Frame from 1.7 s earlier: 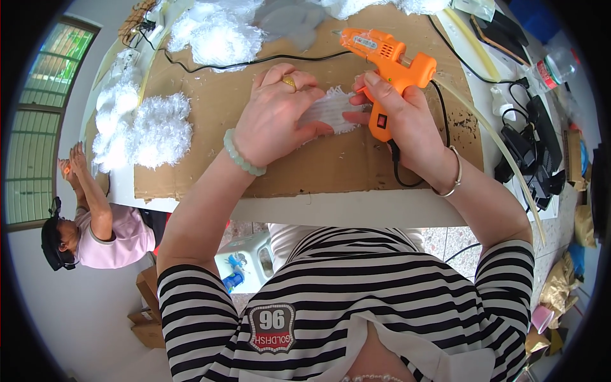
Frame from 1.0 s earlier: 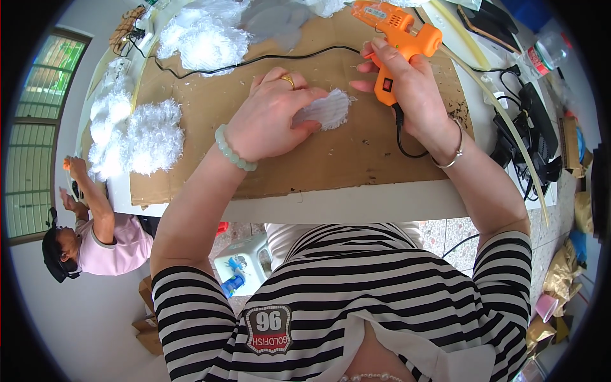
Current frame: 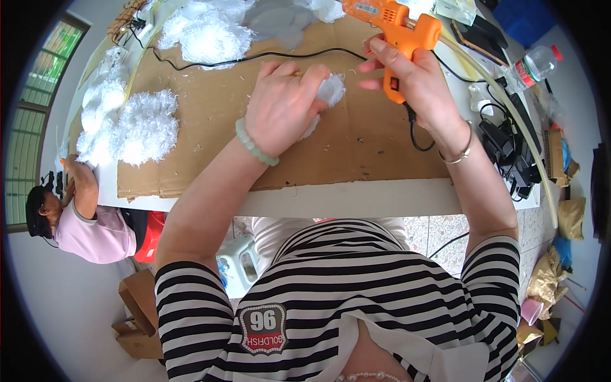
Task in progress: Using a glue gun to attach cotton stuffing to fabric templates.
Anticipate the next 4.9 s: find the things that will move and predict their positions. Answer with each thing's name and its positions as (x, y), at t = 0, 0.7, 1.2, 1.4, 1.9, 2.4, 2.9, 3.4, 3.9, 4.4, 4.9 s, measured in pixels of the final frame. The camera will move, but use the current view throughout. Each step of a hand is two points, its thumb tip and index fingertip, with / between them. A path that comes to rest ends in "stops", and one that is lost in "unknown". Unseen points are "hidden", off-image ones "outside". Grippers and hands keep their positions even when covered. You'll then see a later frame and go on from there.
orange hot glue gun: (395, 29) (339, 40) (348, 31) (355, 21) (327, 103) (316, 100) (316, 102) (316, 103) (339, 70) stops
white fluffy wing-shaped fabric piece: (325, 97) (309, 94) (292, 111) (293, 115) (293, 115) (295, 115) (292, 117) (297, 119) (287, 113) stops
left hand: (319, 103)/(323, 77) (320, 123)/(318, 109) (220, 170)/(220, 162) (216, 167)/(214, 163) (221, 123)/(222, 114) (255, 106)/(253, 105) (256, 101)/(255, 100) (258, 99)/(258, 97) (244, 130)/(242, 128) (249, 115)/(248, 109) (262, 115)/(264, 110)
right hand: (377, 43)/(368, 45) (318, 57)/(316, 59) (324, 50)/(320, 47) (333, 45)/(326, 42) (335, 142)/(329, 130) (320, 132)/(322, 125) unknown

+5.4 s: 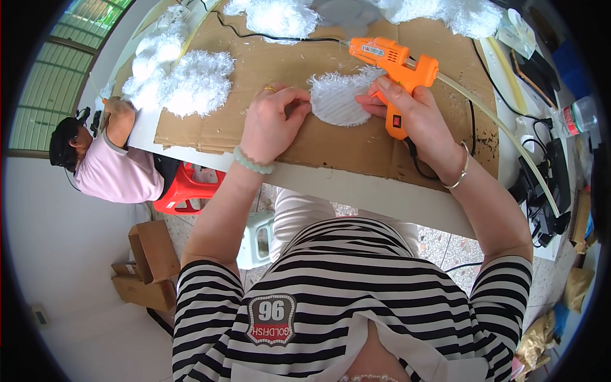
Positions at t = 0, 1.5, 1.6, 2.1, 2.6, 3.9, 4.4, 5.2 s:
orange hot glue gun: (395, 65) (370, 96) (368, 92) (375, 101) (428, 74) (385, 52) (397, 49) (361, 89)
white fluffy wing-shaped fabric piece: (343, 97) (341, 96) (338, 95) (344, 91) (354, 93) (340, 94) (345, 91) (324, 91)
left hand: (305, 107)/(305, 102) (308, 107)/(304, 91) (307, 106)/(304, 91) (316, 102)/(311, 88) (319, 98)/(317, 80) (311, 122)/(310, 113) (321, 107)/(326, 107) (294, 116)/(301, 111)
right hand: (386, 79)/(374, 85) (369, 124)/(376, 129) (367, 121)/(375, 127) (380, 129)/(386, 129) (430, 97)/(426, 98) (373, 62)/(362, 67) (389, 64)/(376, 69) (363, 115)/(374, 117)

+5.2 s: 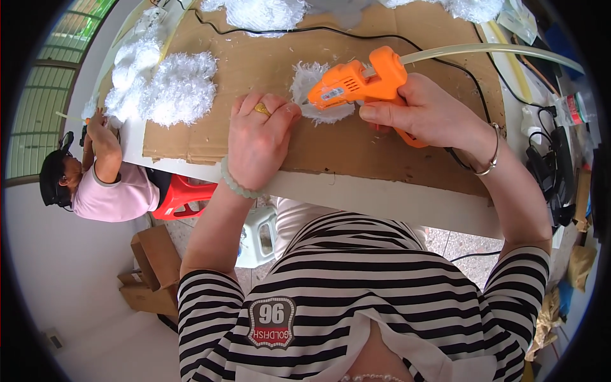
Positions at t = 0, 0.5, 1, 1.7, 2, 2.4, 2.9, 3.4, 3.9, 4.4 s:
orange hot glue gun: (361, 84) (357, 85) (369, 94) (398, 84) (396, 86) (419, 80) (442, 80) (422, 70) (424, 75) (415, 83)
white fluffy wing-shaped fabric piece: (320, 88) (319, 88) (322, 87) (330, 85) (332, 83) (345, 73) (358, 64) (358, 63) (363, 64) (366, 63)
left hand: (288, 117)/(295, 111) (289, 115)/(295, 108) (290, 112)/(294, 107) (293, 113)/(296, 104) (303, 112)/(304, 104) (312, 90)/(314, 83) (323, 74)/(328, 67) (329, 70)/(331, 68) (333, 60)/(332, 67) (334, 60)/(332, 65)
right hand: (366, 114)/(376, 114) (360, 114)/(375, 116) (376, 123)/(391, 124) (401, 114)/(403, 112) (400, 115)/(405, 116) (422, 108)/(426, 113) (443, 106)/(443, 112) (424, 97)/(425, 82) (425, 102)/(427, 89) (419, 112)/(420, 97)

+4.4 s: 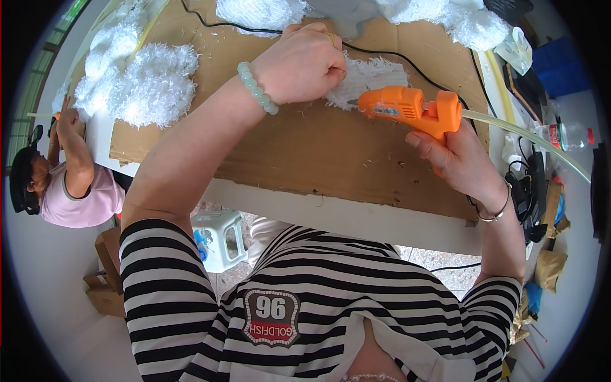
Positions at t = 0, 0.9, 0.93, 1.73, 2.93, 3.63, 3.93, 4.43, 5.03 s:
orange hot glue gun: (413, 109) (421, 106) (423, 105) (414, 110) (477, 80) (400, 29) stops
white fluffy wing-shaped fabric piece: (363, 79) (364, 80) (364, 80) (364, 82) (364, 79) (353, 77) (348, 71) (354, 73) (349, 73)
left hand: (330, 71)/(326, 76) (333, 71)/(324, 78) (332, 70)/(324, 78) (331, 70)/(326, 79) (339, 97)/(322, 89) (339, 113)/(334, 82) (329, 84)/(320, 79) (342, 105)/(350, 93) (326, 79)/(336, 66)
right hand: (414, 138)/(415, 122) (419, 138)/(422, 117) (420, 137)/(424, 117) (416, 142)/(421, 128) (474, 97)/(458, 109) (390, 34)/(369, 39) (382, 35)/(363, 38) (391, 32)/(370, 37) (387, 35)/(366, 41)

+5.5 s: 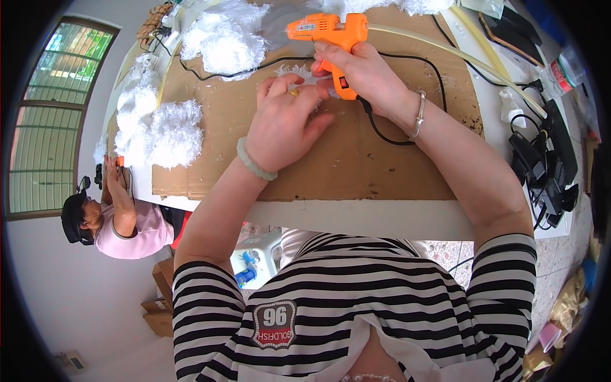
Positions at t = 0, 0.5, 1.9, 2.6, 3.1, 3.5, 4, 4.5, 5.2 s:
orange hot glue gun: (332, 33) (331, 33) (330, 37) (320, 42) (326, 73) (326, 76) (341, 39) (352, 23) (355, 23)
white fluffy wing-shaped fabric piece: (304, 78) (303, 88) (301, 89) (312, 87) (303, 90) (303, 89) (320, 82) stops
left hand: (321, 117)/(323, 97) (300, 119)/(296, 108) (283, 132)/(270, 106) (277, 108)/(267, 90) (275, 109)/(269, 89) (279, 107)/(273, 89) (285, 101)/(281, 83) (286, 98)/(278, 79) (285, 96)/(280, 79)
right hand: (318, 45)/(315, 56) (319, 43)/(315, 53) (320, 48)/(316, 63) (321, 65)/(322, 63) (329, 96)/(337, 92) (332, 100)/(341, 97) (342, 63)/(356, 70) (344, 29)/(341, 45) (347, 30)/(346, 48)

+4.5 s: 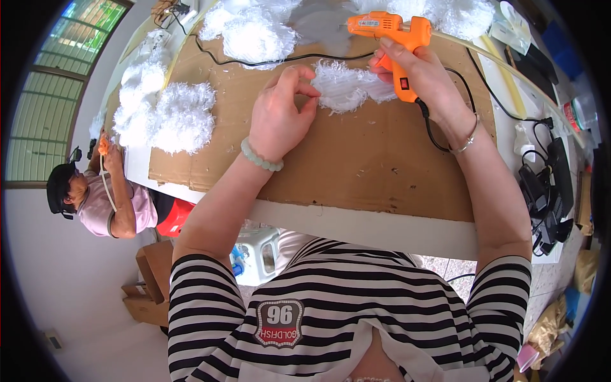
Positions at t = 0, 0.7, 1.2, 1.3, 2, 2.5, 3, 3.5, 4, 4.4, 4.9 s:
orange hot glue gun: (393, 34) (395, 36) (430, 25) (458, 29) hidden (470, 96) (502, 28) (525, 31) hidden (480, 61) (445, 93)
white fluffy wing-shaped fabric piece: (348, 86) (350, 87) (357, 86) (357, 86) (369, 89) (370, 91) (365, 91) (350, 109) (352, 110) (352, 110) (362, 111)
left hand: (311, 98)/(309, 77) (311, 95)/(311, 77) (292, 56)/(288, 37) (318, 63)/(318, 49) (370, 81)/(370, 63) (369, 73)/(367, 59) (351, 74)/(351, 70) (329, 104)/(330, 91) (317, 97)/(319, 85) (332, 102)/(338, 92) (358, 82)/(367, 76)
right hand: (385, 40)/(377, 54) (387, 41)/(380, 58) (422, 16)/(400, 23) (466, 28)/(447, 29) unknown

